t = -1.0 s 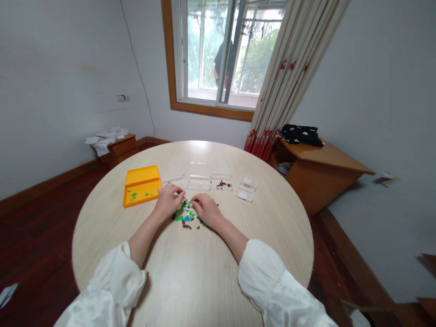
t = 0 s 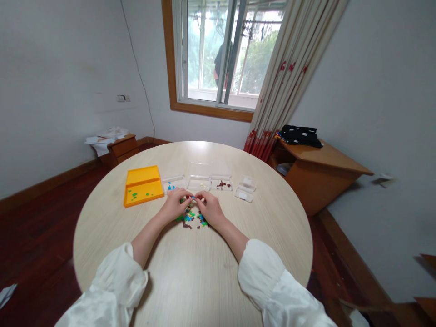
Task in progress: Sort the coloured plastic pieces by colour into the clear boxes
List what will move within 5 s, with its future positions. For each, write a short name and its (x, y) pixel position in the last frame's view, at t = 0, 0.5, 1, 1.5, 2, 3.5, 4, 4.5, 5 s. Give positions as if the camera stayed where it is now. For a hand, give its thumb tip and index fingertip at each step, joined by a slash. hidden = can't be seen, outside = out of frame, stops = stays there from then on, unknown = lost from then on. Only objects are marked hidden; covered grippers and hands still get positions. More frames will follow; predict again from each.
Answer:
small blue plastic piece: (193, 198) (169, 189) (171, 188) hidden hidden hidden hidden hidden hidden
small blue plastic piece: hidden hidden hidden hidden hidden (191, 198) (186, 198) (172, 189) hidden
left hand: (192, 199)/(194, 198) (175, 187)/(176, 187) (167, 187)/(170, 186) (168, 188)/(170, 186) (168, 188)/(170, 188) (192, 200)/(192, 194) (187, 193)/(188, 194) (172, 187)/(173, 189) (168, 187)/(172, 187)
right hand: (196, 199)/(193, 199) (195, 201)/(192, 195) (193, 206)/(189, 205) (193, 207)/(188, 209) (189, 214)/(185, 215) (195, 199)/(189, 200) (194, 199)/(188, 197) (191, 209)/(184, 211) (187, 212)/(182, 211)

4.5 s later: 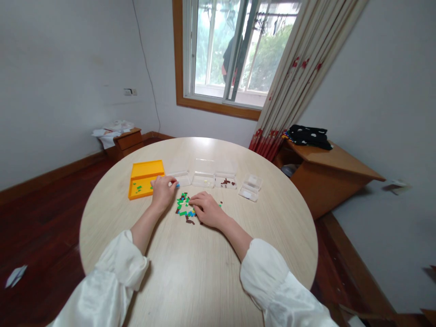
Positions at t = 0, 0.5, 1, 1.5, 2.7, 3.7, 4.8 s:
small blue plastic piece: hidden hidden hidden hidden (194, 214) (193, 208) (198, 194)
left hand: (176, 181)/(177, 183) (172, 182)/(176, 182) (174, 182)/(177, 183) (174, 182)/(177, 183) (175, 182)/(177, 182) (177, 181)/(178, 183) (197, 196)/(198, 196)
right hand: (194, 205)/(187, 206) (191, 207)/(185, 206) (192, 204)/(189, 204) (191, 207)/(188, 206) (191, 207)/(189, 209) (193, 206)/(191, 208) (201, 195)/(198, 195)

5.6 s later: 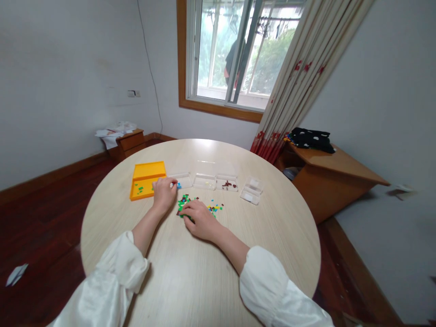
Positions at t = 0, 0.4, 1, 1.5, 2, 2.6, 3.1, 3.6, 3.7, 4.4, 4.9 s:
small blue plastic piece: hidden hidden hidden hidden hidden (188, 202) (198, 193) (198, 194) (198, 194) (175, 185) (178, 185)
left hand: (175, 183)/(178, 183) (176, 184)/(178, 184) (178, 184)/(179, 185) (178, 183)/(180, 185) (178, 184)/(179, 185) (181, 184)/(181, 186) (195, 193)/(196, 195) (195, 196)/(199, 196) (196, 195)/(198, 196) (181, 185)/(181, 185) (174, 184)/(175, 185)
right hand: (184, 217)/(178, 218) (179, 218)/(180, 216) (177, 217)/(177, 215) (178, 215)/(178, 216) (179, 215)/(179, 216) (189, 203)/(186, 203) (200, 195)/(198, 193) (200, 196)/(199, 194) (200, 196)/(199, 194) (213, 202)/(210, 202) (210, 218)/(206, 219)

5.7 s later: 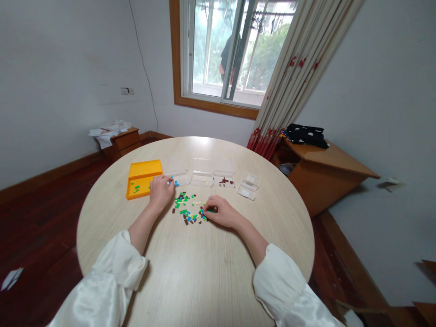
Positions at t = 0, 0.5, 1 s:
small blue plastic piece: (203, 212) (205, 209) (205, 199)
left hand: (173, 181)/(174, 183) (178, 183)/(179, 184) (203, 201)/(203, 200)
right hand: (206, 213)/(205, 215) (204, 210)/(205, 213) (207, 198)/(206, 200)

